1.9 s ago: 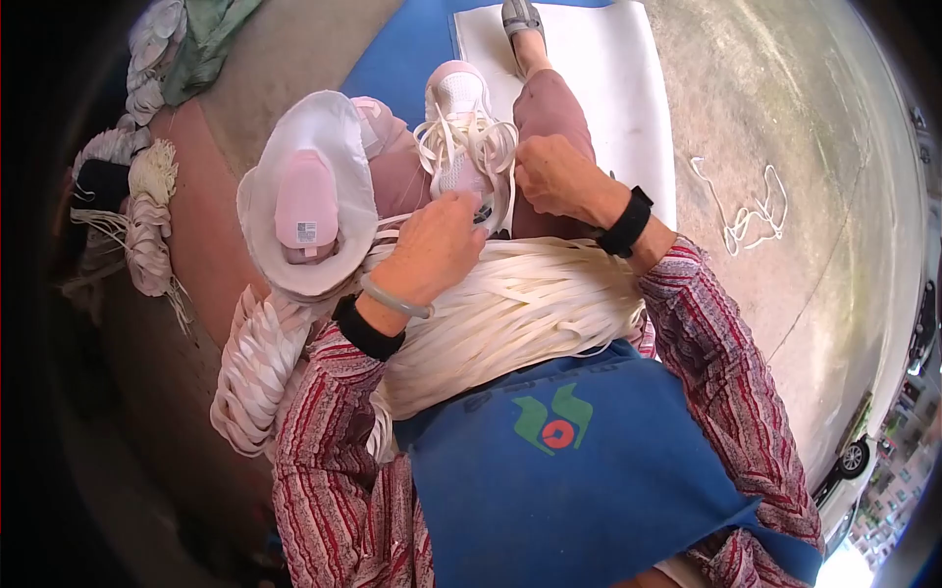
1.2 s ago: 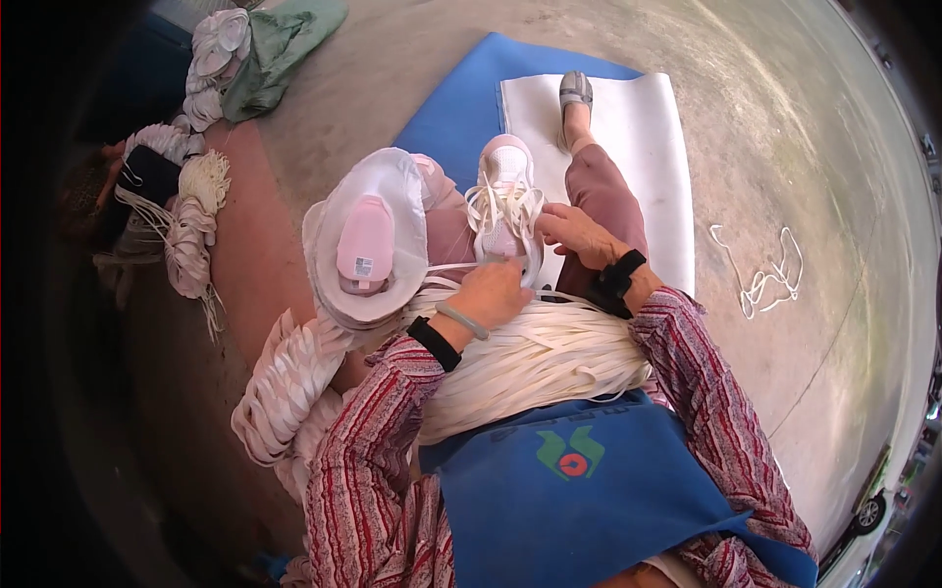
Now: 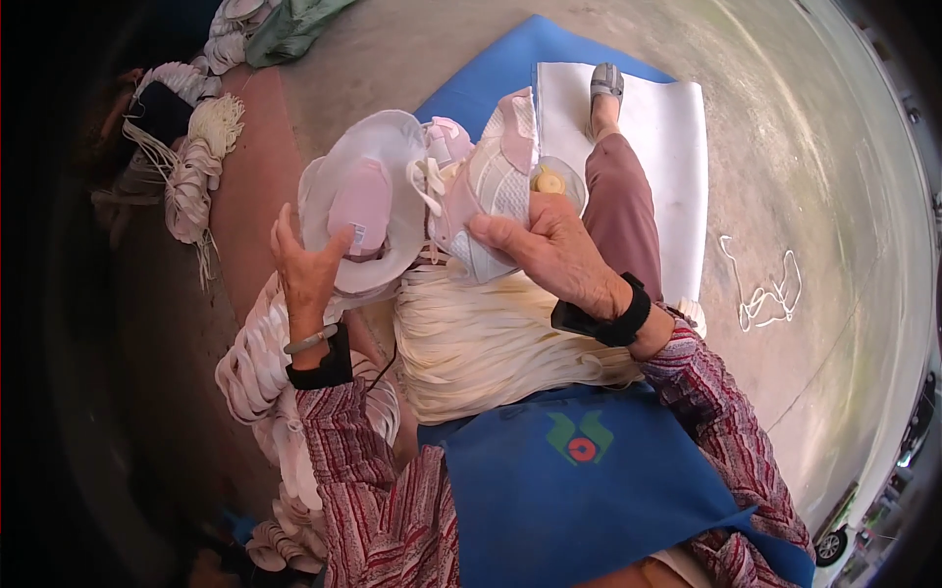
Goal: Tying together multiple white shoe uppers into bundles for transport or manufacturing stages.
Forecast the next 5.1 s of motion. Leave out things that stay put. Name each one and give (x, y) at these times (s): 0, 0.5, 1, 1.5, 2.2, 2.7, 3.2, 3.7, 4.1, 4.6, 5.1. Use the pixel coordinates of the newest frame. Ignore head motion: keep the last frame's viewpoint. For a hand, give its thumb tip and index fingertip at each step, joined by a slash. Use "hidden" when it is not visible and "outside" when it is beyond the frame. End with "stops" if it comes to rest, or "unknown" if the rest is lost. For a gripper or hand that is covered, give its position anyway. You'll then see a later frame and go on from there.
laced pink and white shoe upper: (486, 188) (434, 244) (359, 154) (326, 162) (376, 179) (360, 222) (384, 298) (381, 264) (377, 246) stops
short stack of pink and white shoe uppers: (362, 206) (319, 243) (323, 217) (347, 252) (370, 238) (371, 257) (397, 310) (388, 288) (383, 275) (377, 270) (387, 281)
long curved stack of pink and white shoe uppers: (446, 143) (446, 143) (446, 143) (446, 143) (446, 143) (423, 138) (417, 152) (422, 151) (434, 147) stops
left hand: (320, 224)/(282, 201) (255, 250)/(259, 230) (288, 235)/(281, 214) (306, 233)/(312, 228) (351, 216)/(343, 224) (349, 276)/(326, 248) (385, 351)/(365, 339) (376, 323)/(363, 301) (340, 208)/(333, 206) (369, 199)/(382, 211) (370, 200)/(382, 208)
right hand: (480, 224)/(466, 229) (417, 295)/(414, 296) (336, 189)/(338, 183) (337, 249)/(317, 226) (376, 244)/(372, 233) (430, 126)/(431, 125) (420, 171)/(451, 180) (432, 151)/(448, 166) (442, 154)/(458, 167) (447, 162)/(465, 177) (438, 164)/(460, 181)

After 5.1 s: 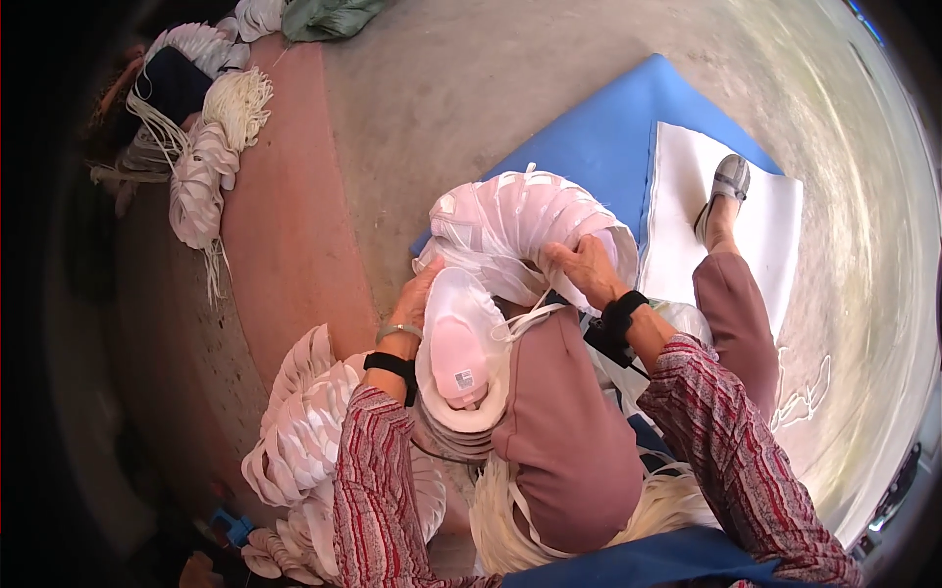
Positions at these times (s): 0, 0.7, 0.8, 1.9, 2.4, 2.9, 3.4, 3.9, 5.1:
short stack of pink and white shoe uppers: (459, 375) (316, 273) (332, 294) (633, 374) (616, 361) (583, 356) (571, 357) (600, 390) (630, 423)
long curved stack of pink and white shoe uppers: (530, 218) hidden hidden (426, 337) stops
left hand: (441, 261)/(453, 270) (153, 389)/(164, 289) (167, 411)/(180, 303) (609, 516)/(592, 489) (559, 534)/(537, 490) (404, 393)/(436, 335) (409, 312)/(427, 290) (477, 331)/(453, 300) (604, 278)/(584, 240)
right hand: (548, 248)/(565, 267) (599, 176)/(540, 148) (636, 159)/(566, 142) (682, 254)/(639, 244) (686, 281)/(653, 265) (641, 265)/(599, 259) (665, 263)/(624, 246) (687, 284)/(643, 269) (581, 479)/(616, 377)

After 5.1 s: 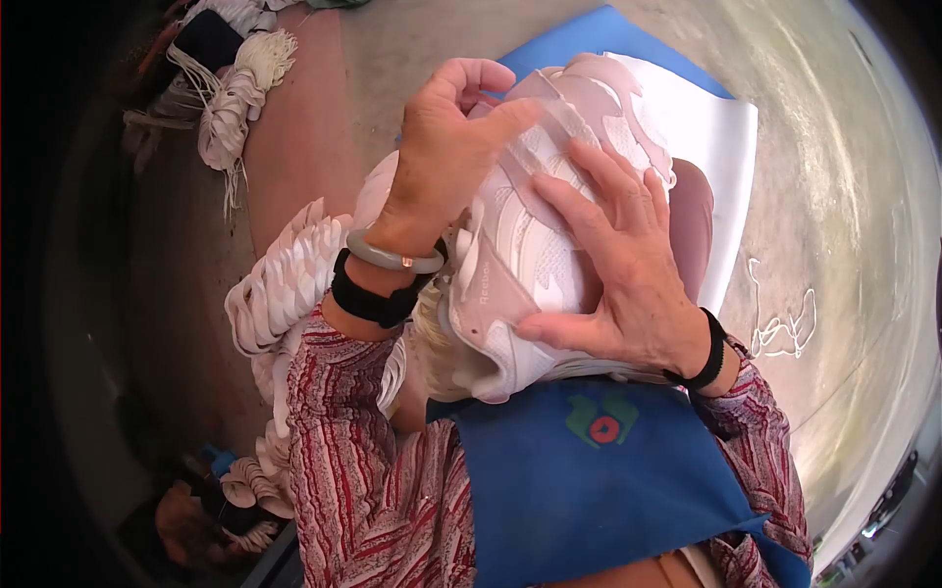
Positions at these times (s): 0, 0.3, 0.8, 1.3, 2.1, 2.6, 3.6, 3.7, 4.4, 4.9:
short stack of pink and white shoe uppers: (552, 213) (529, 219) (534, 199) (539, 214) (452, 179) (456, 208) (587, 69) (601, 90) (583, 102) (601, 92)
left hand: (529, 111)/(510, 85) (415, 230)/(414, 210) (446, 243)/(436, 210) (441, 247)/(444, 244) (419, 151)/(430, 142) (359, 191)/(374, 177) (487, 29)/(499, 32) (518, 56)/(523, 59) (501, 113)/(505, 106) (555, 111)/(542, 85)
right hand: (519, 328)/(539, 182) (515, 342)/(535, 201) (572, 261)/(538, 197) (611, 211)/(625, 134) (422, 239)/(465, 95) (553, 157)/(540, 142) (697, 80)/(707, 74) (681, 112)/(707, 114) (672, 111)/(689, 127) (688, 99)/(702, 114)

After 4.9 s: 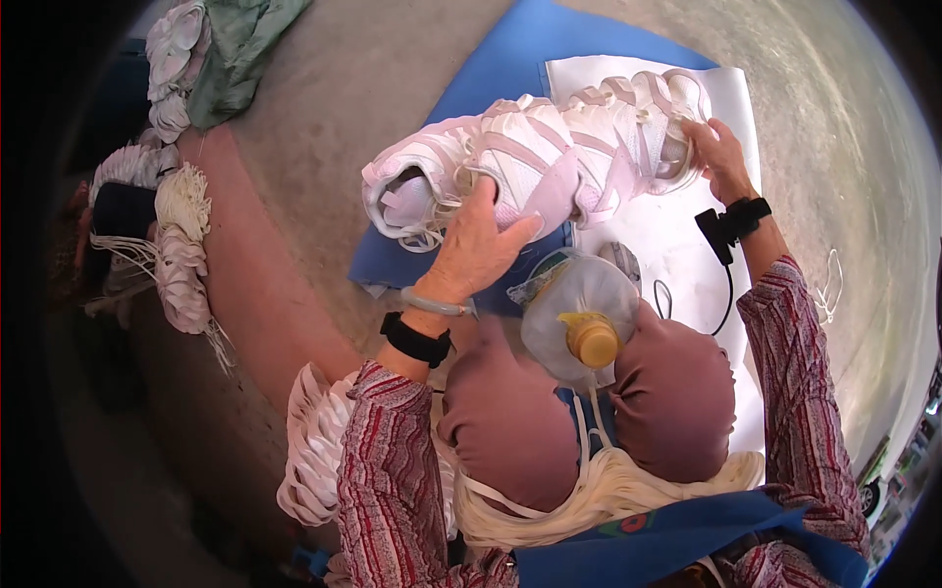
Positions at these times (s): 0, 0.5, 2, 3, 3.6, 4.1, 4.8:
short stack of pink and white shoe uppers: (581, 154) (585, 159) (557, 173) (525, 186) (456, 225) (463, 228) (432, 267)
left hand: (541, 228)/(507, 182) (532, 215)/(513, 196) (450, 259)/(442, 233) (495, 239)/(467, 224) (321, 286)/(316, 264) (449, 282)/(443, 243) (396, 346)/(380, 334)
right hand: (688, 122)/(700, 124) (620, 197)/(619, 178) (640, 142)/(631, 147) (621, 128)/(614, 132) (553, 151)/(552, 168) (494, 266)/(479, 270) (494, 208)/(474, 195)

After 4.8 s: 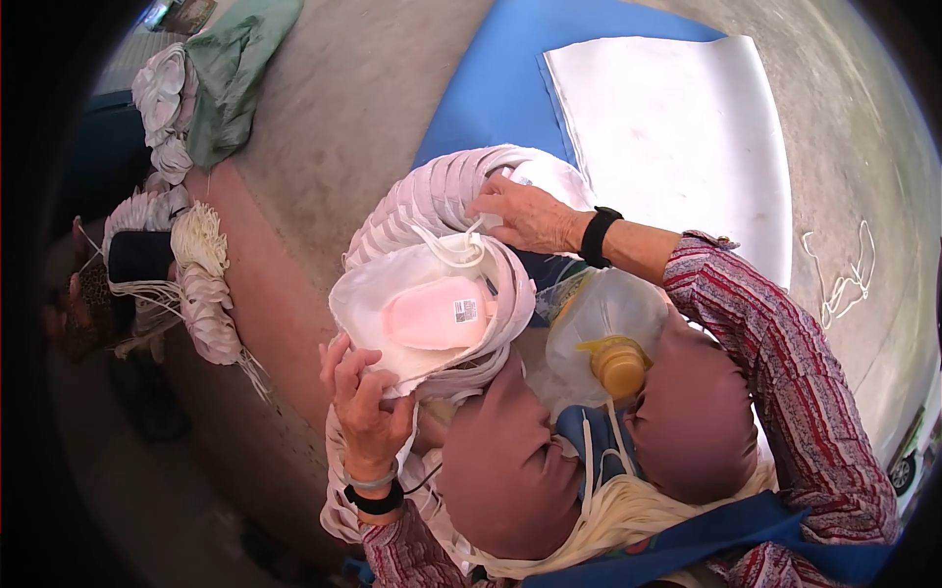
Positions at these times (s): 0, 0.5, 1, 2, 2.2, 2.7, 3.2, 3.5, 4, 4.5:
short stack of pink and white shoe uppers: (434, 312) (431, 290) (426, 222) (534, 115) (558, 119) (584, 143) (585, 157) stops
long curved stack of pink and white shoe uppers: (449, 188) (449, 188) (585, 90) (732, 124) stops
white tying lace: (453, 247) (468, 232) (561, 179) (673, 216) (682, 176) (660, 191) (660, 151) (637, 178) (622, 140) (625, 195)
left hand: (408, 389)/(390, 383) (467, 372)/(462, 333) (452, 290)/(468, 275) (529, 211)/(545, 175) (544, 222)/(558, 179) (642, 220)/(624, 209) (658, 183)/(643, 187) (625, 189)/(627, 187) (617, 157)/(621, 148) (620, 211)/(619, 199)
right hand: (498, 231)/(476, 218) (484, 226)/(504, 225) (632, 142)/(702, 164) (679, 227)/(698, 260) (693, 169)/(696, 218) (701, 159)/(681, 186) (677, 143)/(653, 141) (695, 179)/(675, 184) (661, 174)/(642, 147) (643, 174)/(651, 205)

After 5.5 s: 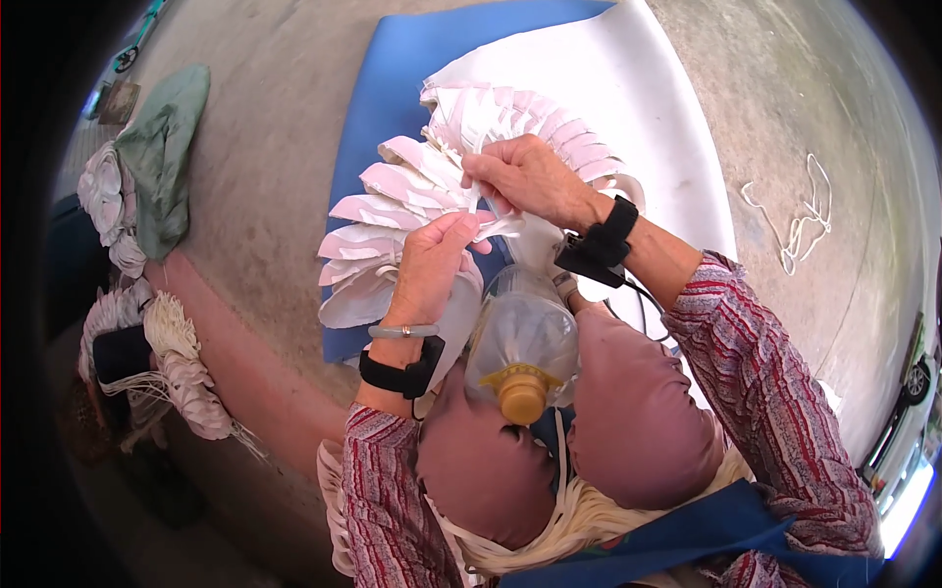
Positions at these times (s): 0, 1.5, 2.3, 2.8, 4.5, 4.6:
white tying lace: (477, 213) (484, 234) (479, 239) (473, 224) (506, 241) (505, 243)
left hand: (471, 220)/(489, 221) (472, 244)/(481, 260) (478, 253)/(486, 252) (454, 230)/(466, 230) (464, 232)/(477, 254) (463, 231)/(467, 258)
right hand: (472, 167)/(477, 194) (558, 91)/(554, 83) (478, 232)/(482, 242) (468, 203)/(471, 227) (514, 185)/(505, 210) (525, 165)/(517, 194)

